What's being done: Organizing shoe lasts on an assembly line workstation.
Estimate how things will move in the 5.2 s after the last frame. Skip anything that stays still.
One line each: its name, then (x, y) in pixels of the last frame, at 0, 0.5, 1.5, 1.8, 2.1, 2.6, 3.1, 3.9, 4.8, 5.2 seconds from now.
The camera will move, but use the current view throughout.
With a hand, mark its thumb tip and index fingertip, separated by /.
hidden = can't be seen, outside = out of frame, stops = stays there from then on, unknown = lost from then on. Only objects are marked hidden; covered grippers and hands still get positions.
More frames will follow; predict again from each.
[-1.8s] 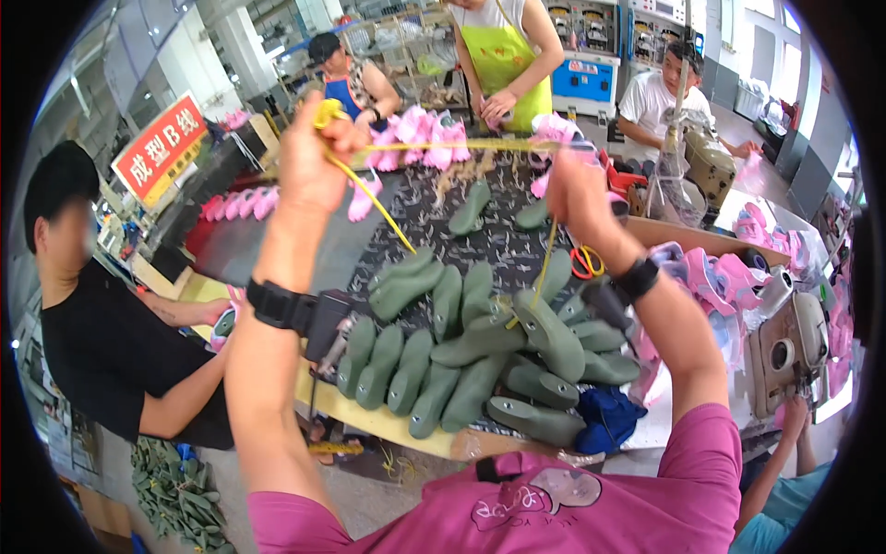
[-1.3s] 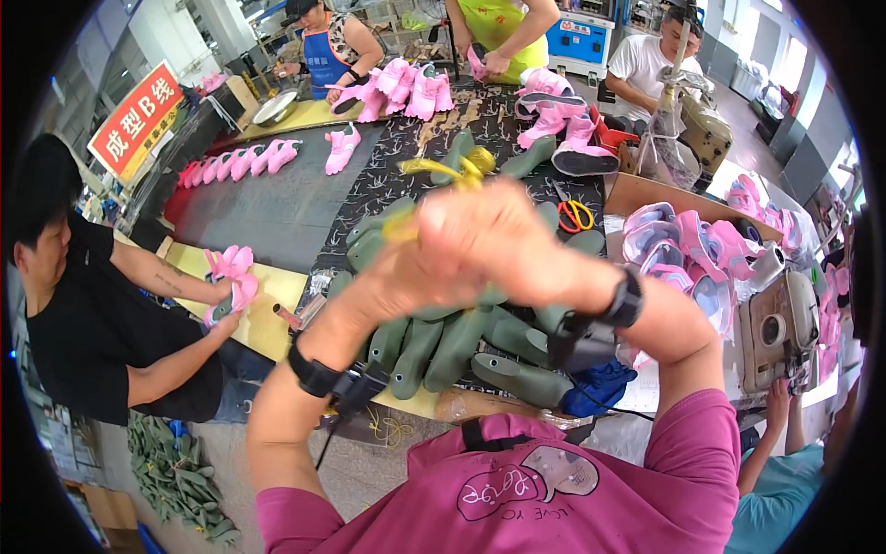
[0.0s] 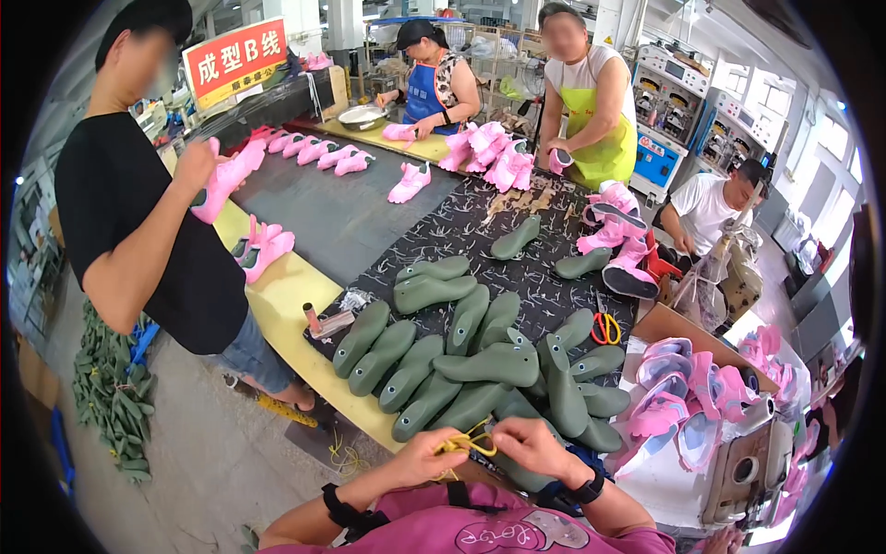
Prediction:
yellow cord: (467, 442) (407, 418) (336, 512) (347, 501) (352, 503) (319, 509) hidden hidden hidden hidden
green shoe last: (491, 364) (491, 364) (491, 364) (491, 364) (491, 364) (491, 364) (491, 364) (498, 367) (536, 474) (542, 409)
left hand: (468, 459)/(470, 444) (408, 419)/(413, 409) (340, 519)/(335, 512) (353, 507)/(342, 504) (362, 509)/(345, 504) (318, 516)/(288, 505) (391, 452)/(391, 441) (479, 379)/(478, 343) (529, 474)/(556, 462) (492, 419)/(502, 406)
right hand: (495, 446)/(492, 438) (473, 461)/(476, 470) (546, 441)/(544, 421) (548, 441)/(542, 424) (561, 417)/(562, 397) (556, 425)/(555, 404) (551, 428)/(549, 409) (544, 429)/(544, 411) (532, 423)/(521, 429) (582, 381)/(575, 382)

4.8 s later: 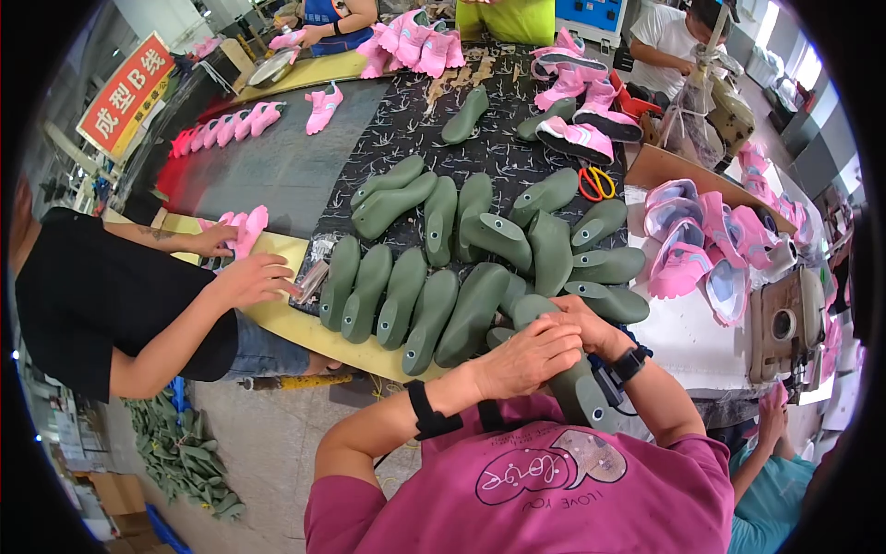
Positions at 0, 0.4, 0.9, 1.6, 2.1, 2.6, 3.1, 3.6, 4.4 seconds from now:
green shoe last: (565, 367) (551, 290) (511, 308) (533, 163) (513, 177) (541, 197) stops
pink sneaker: (606, 120) (606, 120) (606, 120) (606, 120) (606, 120) (606, 120) (606, 120) (563, 149) (375, 89)
left hand: (555, 372)/(580, 355) (497, 321)/(506, 301) (439, 295)/(448, 277) (467, 358)/(473, 344) (465, 351)/(471, 338) (467, 361)/(470, 352) (450, 352)/(456, 350) (464, 348)/(467, 341) (472, 354)/(461, 326)
right hand: (543, 313)/(534, 321) (584, 251)/(577, 253) (570, 314)/(551, 314) (546, 179)/(538, 181) (533, 192)/(524, 197) (542, 132)/(554, 124) (583, 135)/(594, 123) (606, 150)/(598, 151) (546, 168)/(547, 144)

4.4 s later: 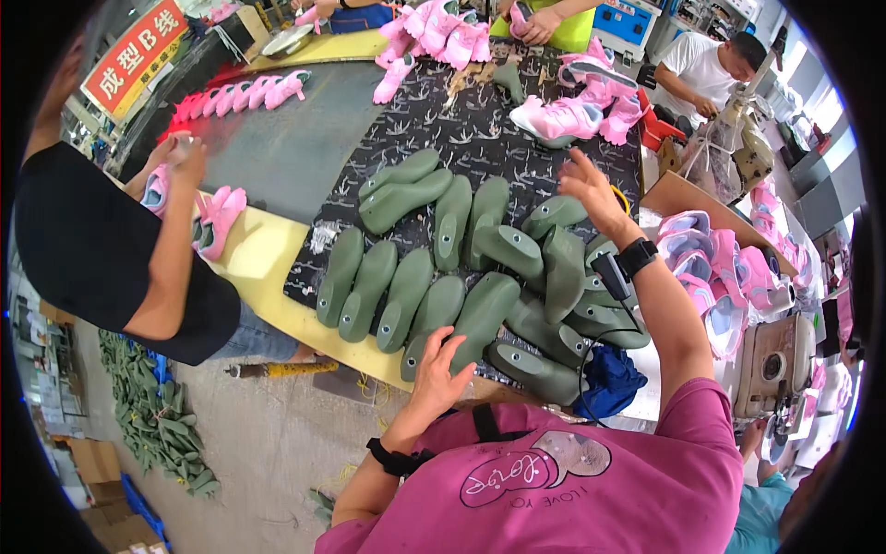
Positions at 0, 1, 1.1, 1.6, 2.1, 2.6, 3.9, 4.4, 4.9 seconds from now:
green shoe last: (563, 273) (563, 273) (563, 273) (563, 273) (563, 273) (563, 264) (427, 281) (424, 270) (424, 270)
pink sneaker: (556, 119) (551, 173) (550, 172) (534, 90) (543, 73) stops
left hand: (472, 366)/(462, 337) (479, 348)/(486, 320) (479, 348)/(485, 320) unknown
right hand: (567, 183)/(569, 157) (550, 174)/(557, 189) (549, 169)/(556, 188) (550, 107)/(550, 107) (590, 249)/(586, 249) (558, 287)/(579, 271) (564, 269)/(554, 266) (554, 381)/(554, 377) (548, 374)/(552, 376)

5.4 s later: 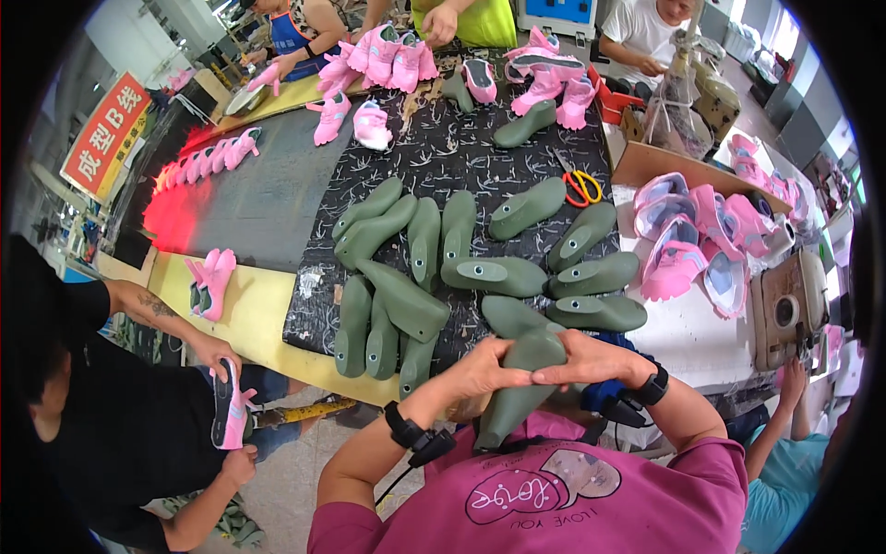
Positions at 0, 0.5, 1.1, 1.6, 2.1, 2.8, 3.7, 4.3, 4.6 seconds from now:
green shoe last: (519, 388) (533, 295) (497, 104) stops
green shoe last: (496, 276) (496, 276) (496, 276) (504, 246) (462, 322) (473, 310) stops
green shoe last: (516, 317) (516, 317) (516, 317) (516, 317) (516, 317) (516, 317) (524, 324) (501, 339) (505, 333)
green shoe last: (534, 370) (534, 370) (534, 370) (534, 370) (534, 370) (534, 370) (533, 383) (446, 351) (499, 390)
left hand: (531, 380)/(539, 360) (437, 346)/(425, 321) (479, 388)/(479, 373) (483, 383)/(484, 372) (444, 350)/(427, 321) (478, 342)/(455, 307) (494, 403)/(488, 386) (429, 380)/(434, 369) (464, 420)/(449, 401)
right hand: (535, 379)/(527, 360) (589, 285)/(569, 293) (502, 140)/(495, 150) (513, 271)/(516, 261) (496, 302)/(472, 292) (593, 292)/(588, 285) (555, 352)/(566, 330) (484, 373)/(496, 369) (540, 333)/(525, 354)

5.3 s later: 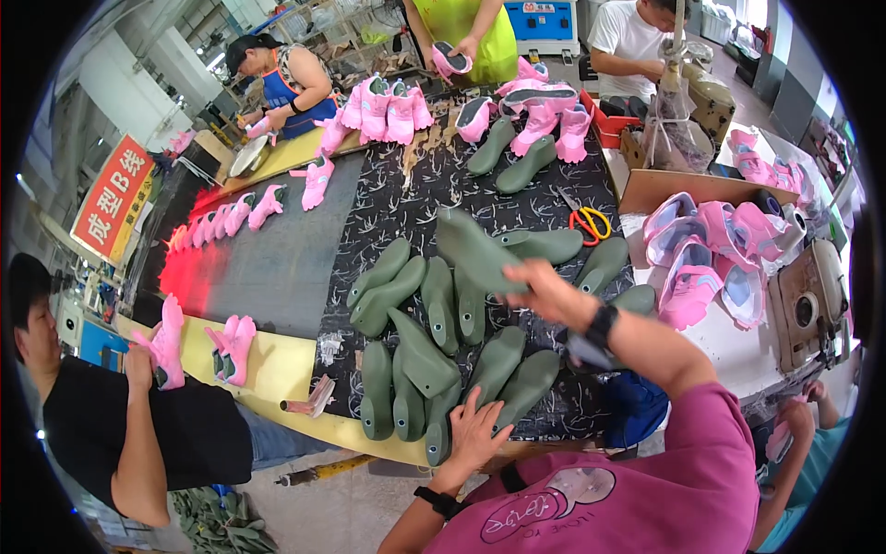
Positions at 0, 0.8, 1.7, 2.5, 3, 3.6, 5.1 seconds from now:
green shoe last: (478, 252) (437, 128) stops
green shoe last: (630, 302) (630, 302) (606, 307) (562, 300) (523, 323) (493, 348) (491, 350)
left hand: (509, 428)/(500, 403) (506, 421)/(496, 396) (521, 405)/(518, 385) (518, 403)/(516, 386) (511, 400)/(509, 381) (512, 395)/(512, 378) (518, 395)/(520, 376)
right hand: (504, 267)/(495, 271) (644, 338)/(648, 335) (629, 301)/(641, 303) (596, 267)/(599, 277) (538, 307)/(548, 284) (510, 315)/(525, 302) (521, 343)/(538, 329)

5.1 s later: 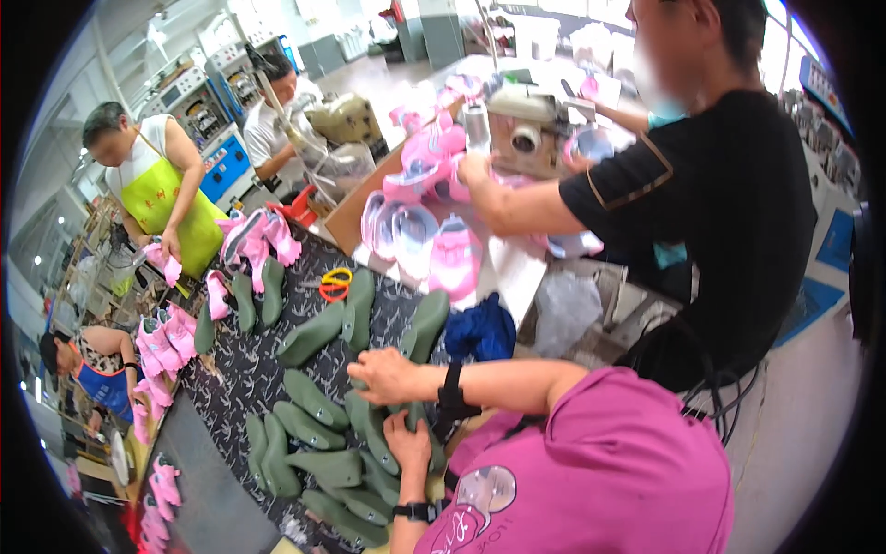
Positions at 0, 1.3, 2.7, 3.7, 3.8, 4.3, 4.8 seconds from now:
green shoe last: (368, 420) (384, 348) (244, 331) stops
left hand: (419, 423)/(404, 412) (432, 418)/(415, 411) (416, 450)/(402, 444) (379, 493)/(358, 498) (379, 495)/(358, 504) (409, 480)/(391, 495) (394, 503)/(374, 514)
right hand: (362, 393)/(359, 374) (389, 319)/(390, 334) (406, 378)/(404, 378) (432, 419)/(420, 407) (434, 421)/(421, 410) (457, 408)/(436, 386) (457, 405)/(438, 384)

